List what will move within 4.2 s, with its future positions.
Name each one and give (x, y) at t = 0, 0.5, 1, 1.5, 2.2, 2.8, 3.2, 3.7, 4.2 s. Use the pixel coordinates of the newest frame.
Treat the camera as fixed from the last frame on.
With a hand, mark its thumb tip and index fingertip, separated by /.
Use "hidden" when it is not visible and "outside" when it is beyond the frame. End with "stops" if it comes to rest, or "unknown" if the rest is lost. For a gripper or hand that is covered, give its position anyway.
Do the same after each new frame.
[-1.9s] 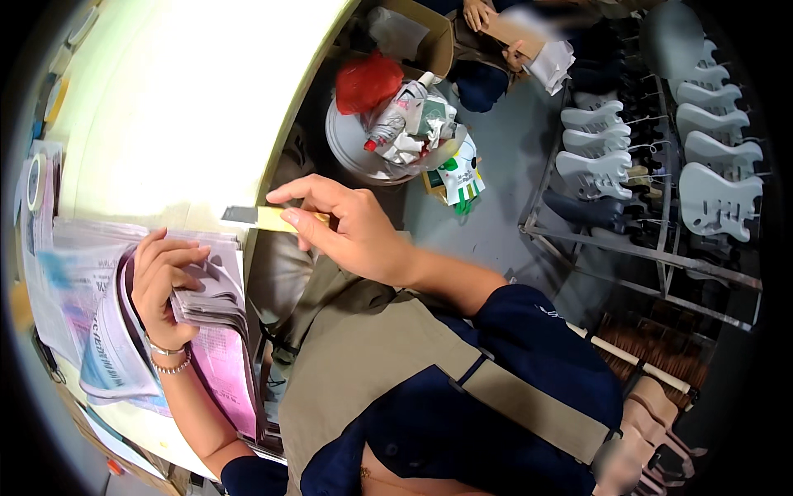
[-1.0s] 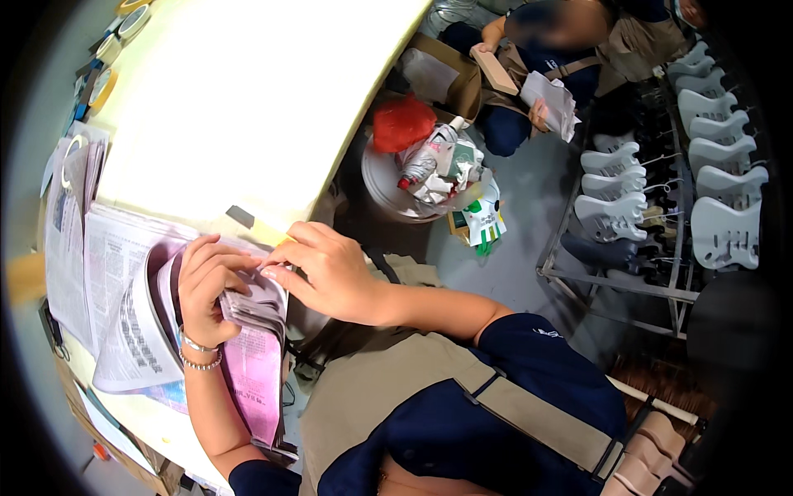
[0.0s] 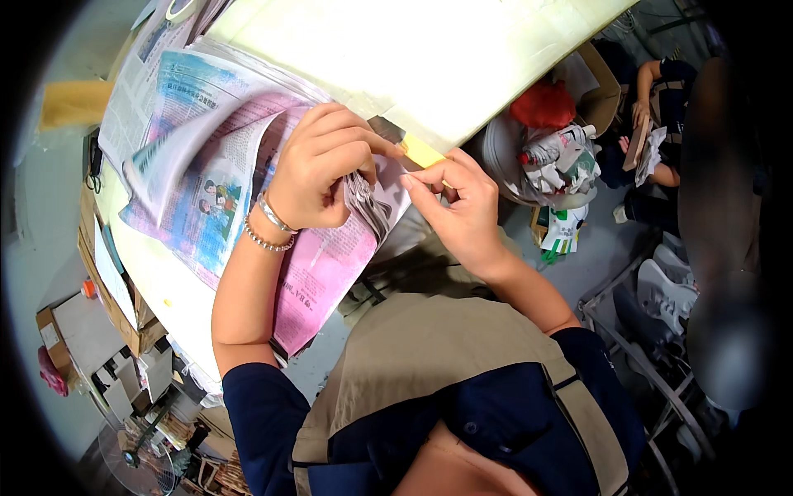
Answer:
blade with yellow taped handle: (418, 150) (418, 149) (421, 149) (413, 127) (395, 137) (408, 140) (403, 143) (398, 137) (395, 141)
bundle of pink printed newspaper sheets: (307, 242) (309, 242) (308, 241) (306, 244) (303, 245) (299, 247) (298, 248) stops
left hand: (374, 220)/(352, 179) (380, 235)/(349, 180) (339, 185)/(353, 182) (372, 225)/(348, 180) (360, 207)/(341, 182) (338, 181)/(346, 178) (334, 184)/(342, 182) (367, 219)/(336, 179) (331, 181)/(342, 177)
right hand: (407, 184)/(418, 185) (402, 186)/(417, 185) (404, 187)/(420, 187) (397, 170)/(402, 163) (384, 175)/(401, 173) (396, 171)/(401, 159) (388, 170)/(401, 166) (390, 166)/(414, 166) (386, 167)/(414, 169)

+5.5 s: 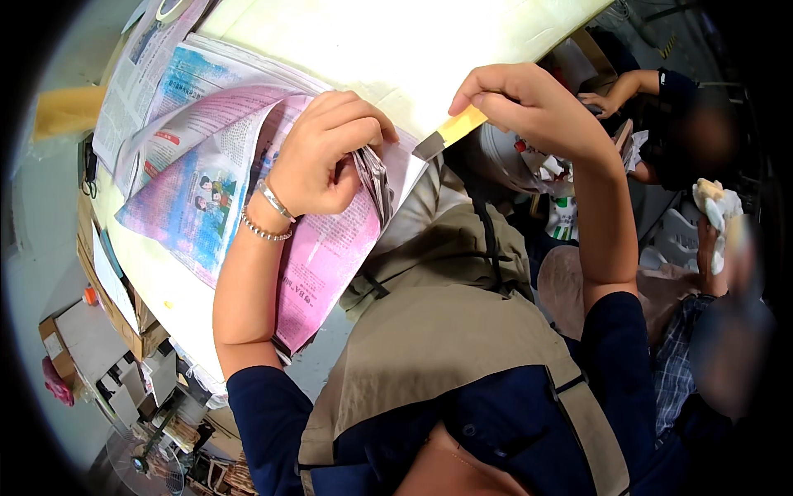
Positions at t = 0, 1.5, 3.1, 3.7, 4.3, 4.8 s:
blade with yellow taped handle: (458, 126) (433, 168) (469, 141) (446, 143) (452, 129) (411, 127)
left hand: (357, 176)/(359, 157) (368, 172)/(360, 152) (371, 179)/(352, 166) (359, 179)/(353, 171) (353, 189)/(357, 174) (347, 176)/(347, 164)
right hand: (477, 103)/(458, 114) (446, 153)/(431, 158) (485, 155)/(462, 166) (458, 166)/(436, 168) (465, 151)/(441, 154) (428, 149)/(411, 146)

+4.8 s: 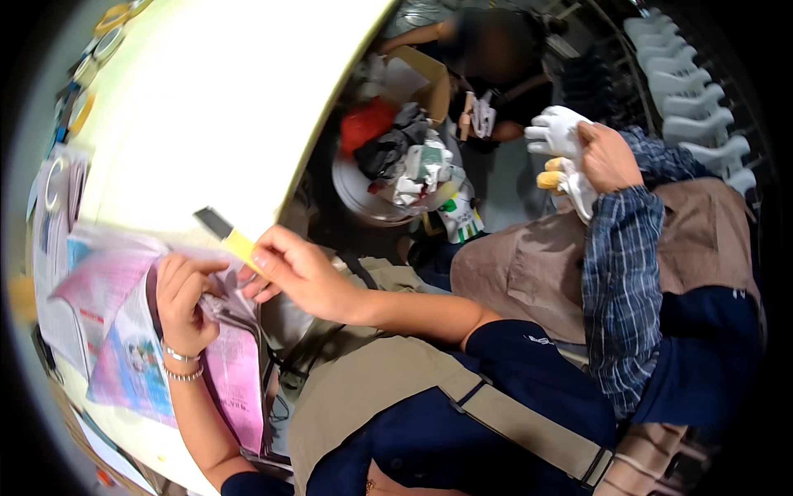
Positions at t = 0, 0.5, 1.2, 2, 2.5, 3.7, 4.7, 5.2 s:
blade with yellow taped handle: (238, 243) (239, 258) (238, 249) (245, 248) (275, 201) (269, 289) (325, 220) (281, 243)
bundle of pink printed newspaper sheets: (213, 353) (213, 373) (212, 370) (209, 369) (209, 355) (214, 369) (209, 366) (206, 367)
left hand: (213, 304)/(207, 296) (219, 313)/(208, 296) (200, 304)/(209, 300) (209, 297)/(206, 294) (203, 285)/(211, 269) (210, 291)/(214, 279) (223, 294)/(211, 282) (222, 303)/(208, 288)
right hand: (256, 254)/(248, 256) (236, 277)/(237, 274) (244, 280)/(262, 273) (243, 272)/(265, 263) (287, 179)/(278, 185) (259, 275)/(265, 281) (333, 217)/(321, 254) (291, 240)/(280, 258)

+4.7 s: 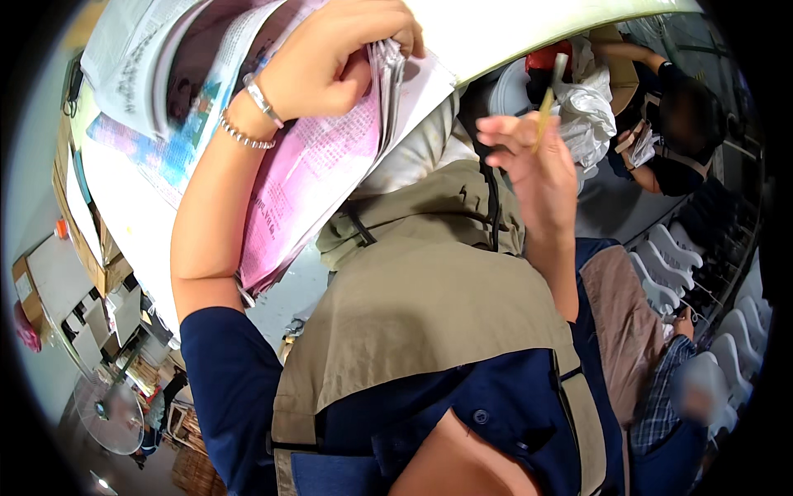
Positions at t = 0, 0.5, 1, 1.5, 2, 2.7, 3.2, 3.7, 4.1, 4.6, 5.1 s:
blade with yellow taped handle: (545, 109) (497, 88) (461, 50) (466, 50) (474, 45) (516, 54) (498, 56) (481, 68) (423, 124) (294, 292) (522, 86)
bundle of pink printed newspaper sheets: (291, 155) (289, 154) (290, 156) (291, 157) (291, 156) (296, 157) (296, 155) (297, 153) (293, 155) (264, 152) (295, 151)
left hand: (393, 82)/(380, 61) (384, 91)/(369, 65) (340, 76)/(375, 65) (360, 87)/(367, 74) (352, 69)/(375, 68) (349, 70)/(379, 70) (355, 69)/(386, 67) (360, 83)/(380, 66) (376, 85)/(377, 62) (341, 31)/(347, 25) (366, 85)/(383, 70)
right hand: (555, 114)/(512, 133) (514, 96)/(478, 101) (475, 98)/(461, 68) (479, 86)/(462, 63) (489, 80)/(471, 57) (546, 56)/(522, 46) (508, 37)/(490, 45) (486, 51)/(470, 61) (432, 115)/(418, 120) (310, 279)/(305, 271) (535, 96)/(500, 105)

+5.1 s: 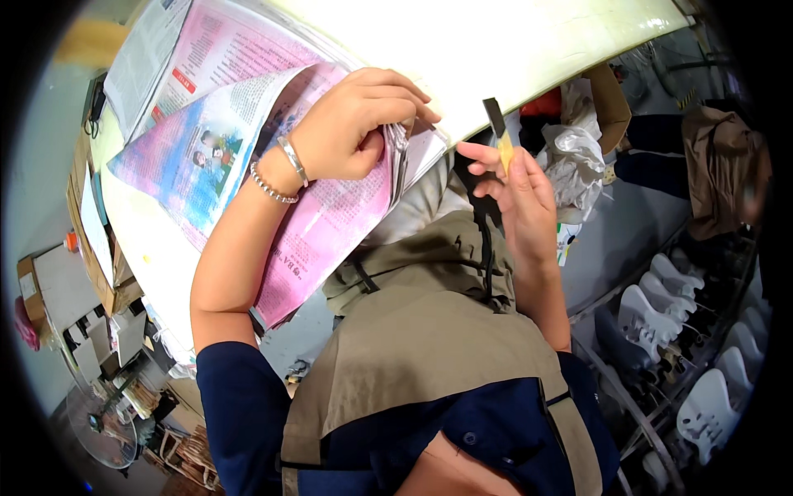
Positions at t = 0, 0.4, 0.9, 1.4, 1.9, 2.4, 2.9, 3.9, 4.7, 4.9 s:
blade with yellow taped handle: (504, 145) (485, 146) (476, 131) (474, 129) (485, 127) (484, 123) (460, 136) (409, 259) (477, 157) (478, 157)
bundle of pink printed newspaper sheets: (310, 205) (308, 207) (310, 213) (307, 210) (308, 209) (310, 208) (311, 208) (296, 215) (304, 209) (302, 211)
left hand: (370, 150)/(385, 137) (377, 160)/(377, 142) (369, 149)/(373, 140) (355, 144)/(373, 138) (347, 139)/(374, 137) (387, 173)/(376, 141) (386, 168)/(378, 137) (380, 145)/(386, 124) (368, 152)/(372, 126) (367, 162)/(359, 136)
right hand: (516, 154)/(486, 163) (506, 151)/(487, 153) (487, 143)/(476, 146) (490, 141)/(474, 144) (507, 132)/(494, 120) (501, 104)/(488, 114) (466, 118)/(457, 129) (424, 255)/(412, 252) (495, 158)/(488, 159) (497, 161)/(489, 163)

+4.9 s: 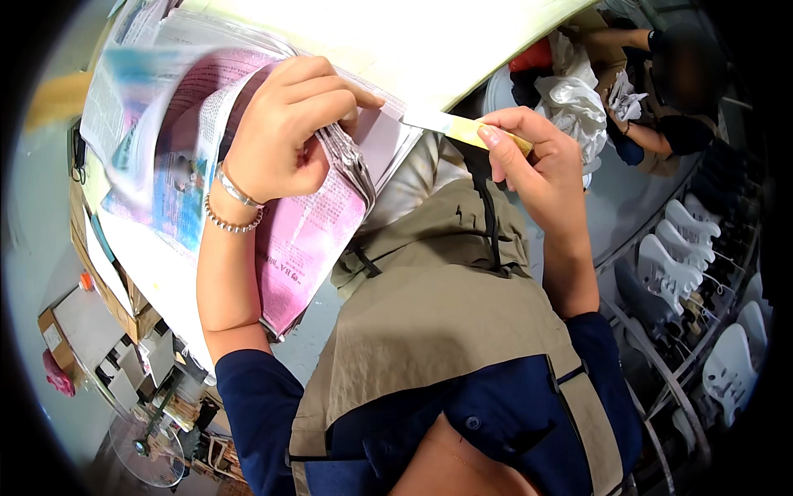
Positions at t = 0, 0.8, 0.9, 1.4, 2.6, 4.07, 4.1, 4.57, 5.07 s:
blade with yellow taped handle: (462, 129) (458, 104) (456, 102) (433, 93) (438, 104) (411, 140) (409, 144) (326, 284) (417, 244)
bundle of pink printed newspaper sheets: (283, 221) (283, 222) (283, 221) (290, 216) (290, 212) (292, 214) (290, 214) (266, 224) (291, 215)
left hand: (341, 157)/(327, 130) (347, 162)/(331, 135) (342, 155)/(333, 134) (348, 150)/(341, 127) (368, 181)/(345, 129) (349, 152)/(345, 127) (347, 148)/(343, 127) (277, 81)/(295, 100) (358, 150)/(349, 118)
right hand: (484, 131)/(476, 133) (482, 95)/(465, 94) (475, 87)/(459, 87) (428, 76)/(423, 88) (442, 81)/(432, 84) (406, 123)/(401, 134) (404, 128)/(397, 139) (327, 281)/(324, 282) (430, 236)/(412, 230)

